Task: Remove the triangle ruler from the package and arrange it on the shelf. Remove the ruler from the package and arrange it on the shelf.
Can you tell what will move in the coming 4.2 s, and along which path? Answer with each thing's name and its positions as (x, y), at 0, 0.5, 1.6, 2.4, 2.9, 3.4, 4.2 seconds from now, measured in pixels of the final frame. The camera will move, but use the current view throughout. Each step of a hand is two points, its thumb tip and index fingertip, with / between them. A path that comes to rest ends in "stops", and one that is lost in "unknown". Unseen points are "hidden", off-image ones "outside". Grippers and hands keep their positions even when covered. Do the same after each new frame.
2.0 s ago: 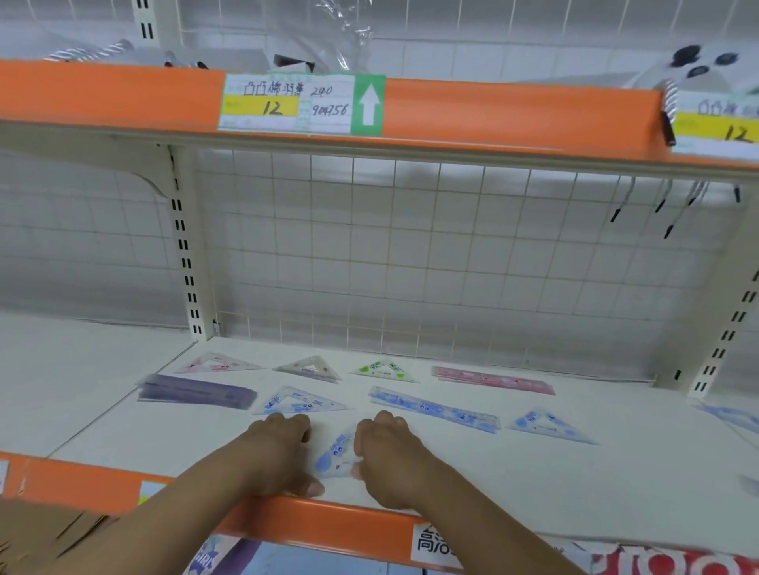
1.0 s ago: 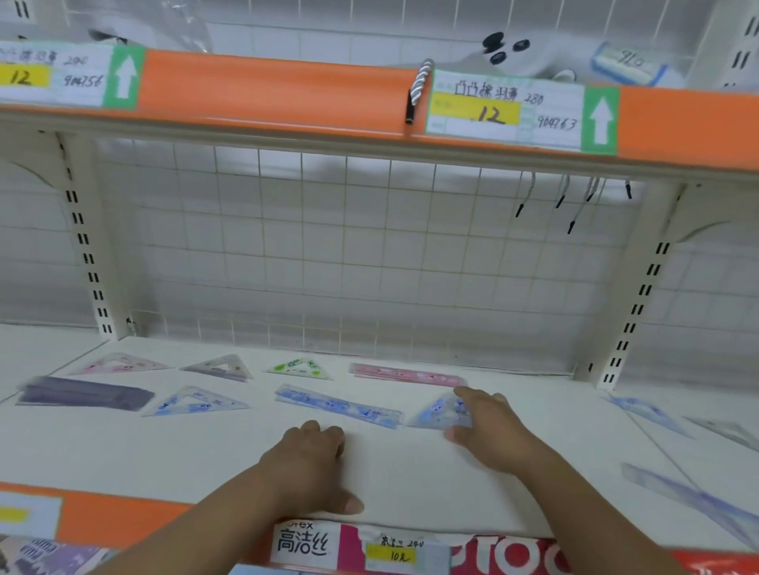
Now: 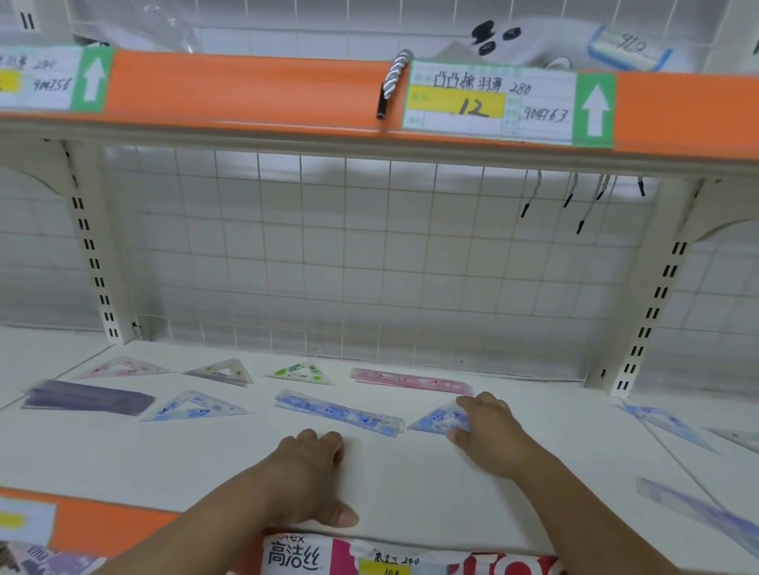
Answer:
clear purple straight ruler: (691, 506) (691, 506) (691, 506) (691, 506) (691, 506) (672, 508) (667, 506)
long blue patterned triangle ruler: (740, 530) (740, 530) (740, 530) (740, 530) (740, 530) (718, 525) (720, 522)
left hand: (357, 514)/(343, 455) (360, 478)/(339, 453) outside outside/(737, 512) (709, 489)/(686, 482) (701, 509)/(679, 487) (710, 522)/(675, 489)
right hand: (447, 423)/(455, 406) (423, 440)/(438, 449) outside outside outside (755, 547)/(749, 512) outside/(745, 503)

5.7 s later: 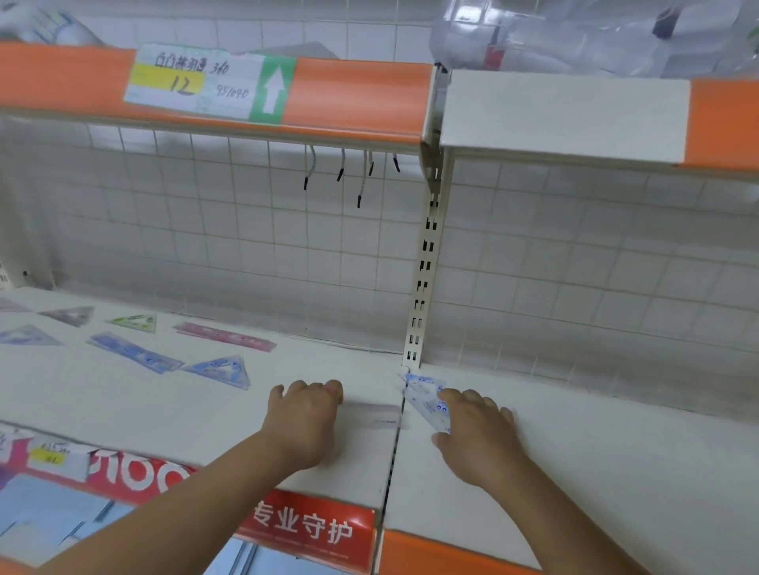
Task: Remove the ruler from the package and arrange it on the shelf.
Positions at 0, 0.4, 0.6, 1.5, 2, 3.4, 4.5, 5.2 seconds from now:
clear purple straight ruler: (362, 416) (315, 433) (279, 441) (9, 404) outside outside outside outside
long blue patterned triangle ruler: (432, 405) (373, 412) (339, 415) (93, 402) (57, 358) (13, 373) (34, 390) (34, 390)
left hand: (318, 414)/(334, 389) (256, 434)/(277, 404) (216, 448)/(240, 415) outside outside outside outside outside
right hand: (433, 423)/(438, 386) (374, 426)/(374, 387) (340, 430)/(339, 389) (73, 421)/(108, 371) (43, 370)/(68, 333) outside/(14, 354) outside outside

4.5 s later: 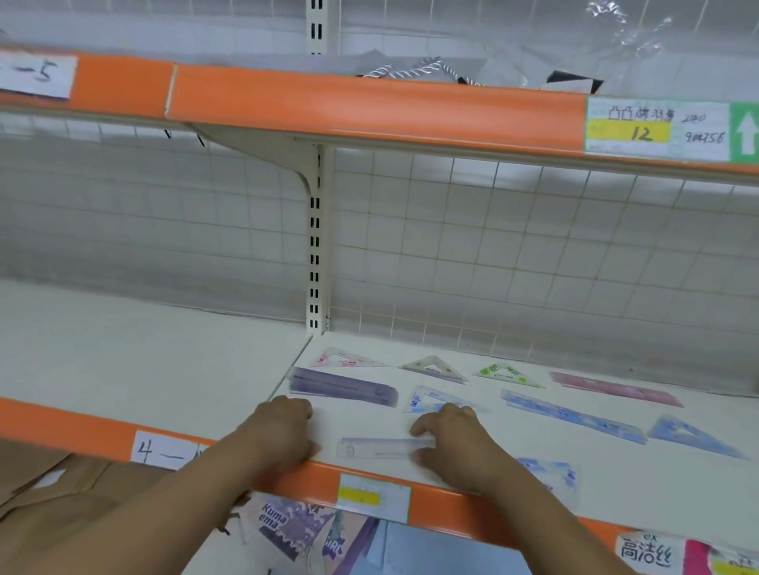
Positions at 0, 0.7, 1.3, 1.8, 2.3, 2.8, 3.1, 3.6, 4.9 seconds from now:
clear purple straight ruler: (383, 448) (373, 411) (341, 369) (334, 371) (328, 375) (327, 379) (326, 380) (345, 386) (345, 386)
long blue patterned triangle ruler: (550, 478) (550, 478) (550, 478) hidden hidden hidden hidden hidden (504, 445)
left hand: (321, 441)/(312, 407) (317, 441)/(307, 409) (318, 434)/(304, 397) (314, 434)/(300, 404) (305, 439)/(287, 419) (306, 438)/(288, 415) (308, 439)/(290, 414) (382, 439)/(371, 402) (455, 480)/(431, 436)
right hand: (410, 449)/(406, 424) (411, 410)/(398, 407) (379, 385)/(366, 384) (341, 370)/(357, 356) (347, 361)/(357, 374) (332, 395)/(349, 392) (334, 390)/(348, 382) (411, 388)/(412, 373) (520, 451)/(516, 450)

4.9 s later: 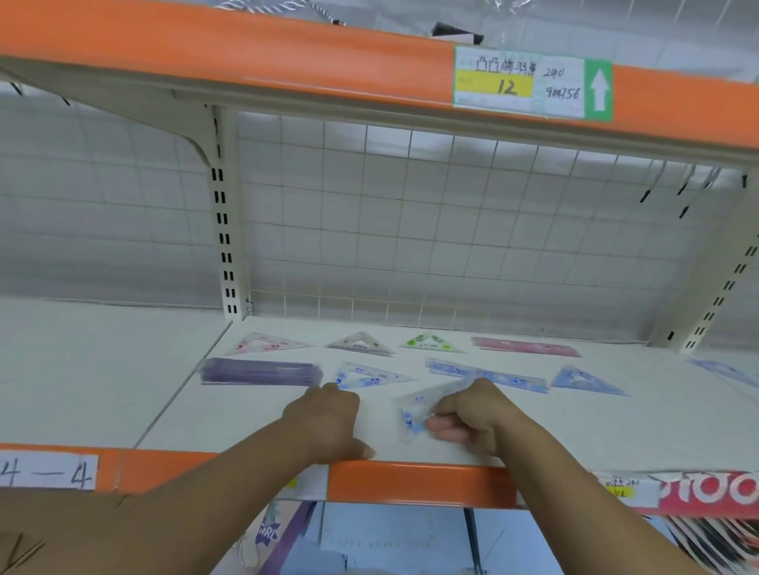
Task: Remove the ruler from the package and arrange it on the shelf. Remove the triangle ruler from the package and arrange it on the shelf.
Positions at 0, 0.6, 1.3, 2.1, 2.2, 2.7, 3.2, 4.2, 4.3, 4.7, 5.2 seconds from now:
long blue patterned triangle ruler: (425, 410) (418, 424) (411, 417) (402, 408) (397, 402) (360, 371) (349, 373) (356, 375) stops
left hand: (375, 451)/(354, 411) (368, 446)/(348, 412) (361, 446)/(341, 411) (359, 446)/(341, 409) (357, 446)/(339, 410) (321, 438)/(300, 406) (302, 437)/(282, 408) (324, 407)/(312, 391) (328, 404)/(315, 393) (405, 414)/(385, 413) (623, 454)/(594, 445)
right hand: (438, 414)/(435, 414) (419, 435)/(418, 393) (424, 429)/(423, 408) (431, 415)/(418, 407) (425, 407)/(406, 399) (359, 383)/(380, 383) (348, 382)/(362, 375) (369, 379)/(388, 390) (377, 384)/(395, 394) (462, 409)/(482, 426) (702, 457)/(711, 464)

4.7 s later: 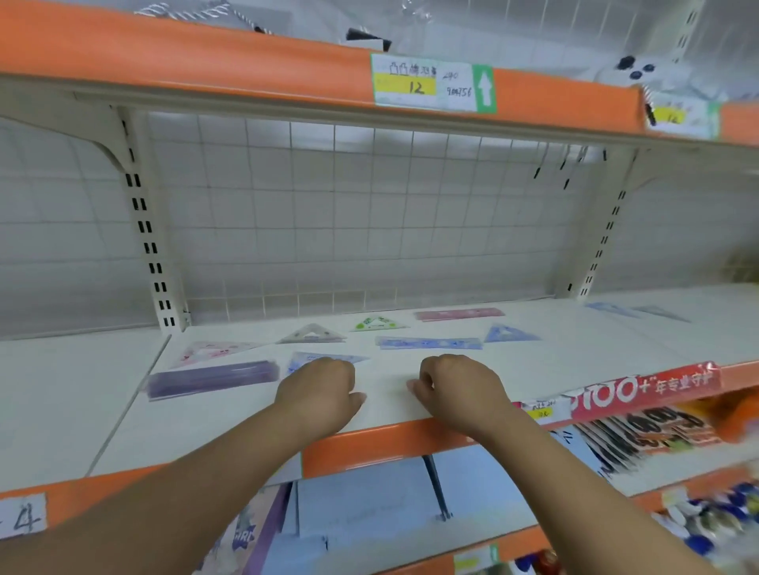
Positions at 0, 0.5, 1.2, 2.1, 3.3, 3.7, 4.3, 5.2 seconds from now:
blue patterned triangle ruler: (611, 308) (611, 308) (611, 308) (611, 308) (619, 318) (628, 322) (634, 320) (665, 314)
clear gray triangle ruler: (659, 312) (659, 312) (659, 312) (659, 312) (671, 323) (672, 323) (679, 321) (687, 319)
left hand: (365, 386)/(347, 389) (542, 381)/(521, 380) (707, 361)/(679, 356) (661, 315)/(644, 317) (648, 328)/(604, 315) (646, 325)/(608, 311) (637, 315)/(623, 306) (679, 321)/(662, 315)
right hand: (413, 371)/(432, 381) (594, 371)/(601, 375) (747, 360)/(754, 370) (701, 315)/(700, 319) (682, 324)/(663, 312) (685, 323)/(661, 308) (691, 323)/(667, 313) (696, 326)/(692, 317)

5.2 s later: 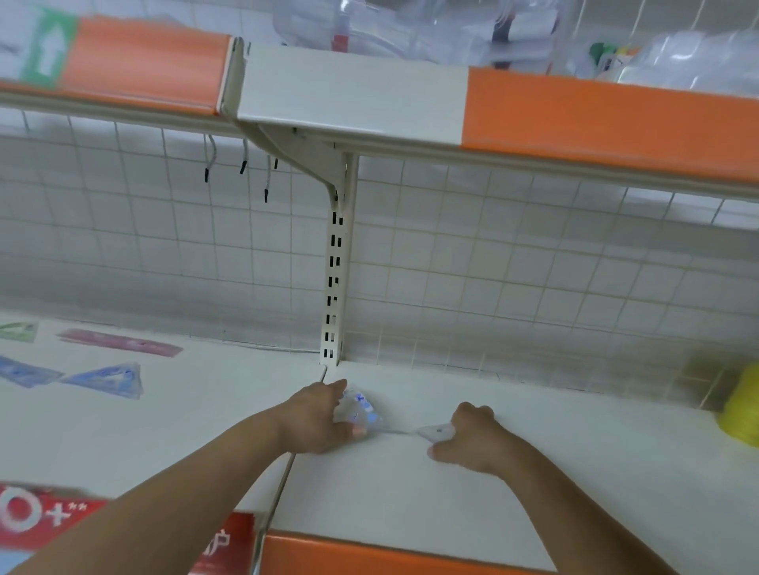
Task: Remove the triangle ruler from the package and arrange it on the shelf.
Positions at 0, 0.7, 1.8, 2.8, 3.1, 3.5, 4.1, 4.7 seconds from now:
blue patterned triangle ruler: (359, 411) (202, 409) outside outside outside outside outside outside
clear gray triangle ruler: (435, 434) (265, 431) outside outside outside outside outside outside
left hand: (366, 429)/(342, 412) (200, 429)/(193, 370) outside outside outside outside outside outside
right hand: (426, 449)/(453, 432) (276, 437)/(284, 390) outside outside outside outside/(11, 380) outside outside

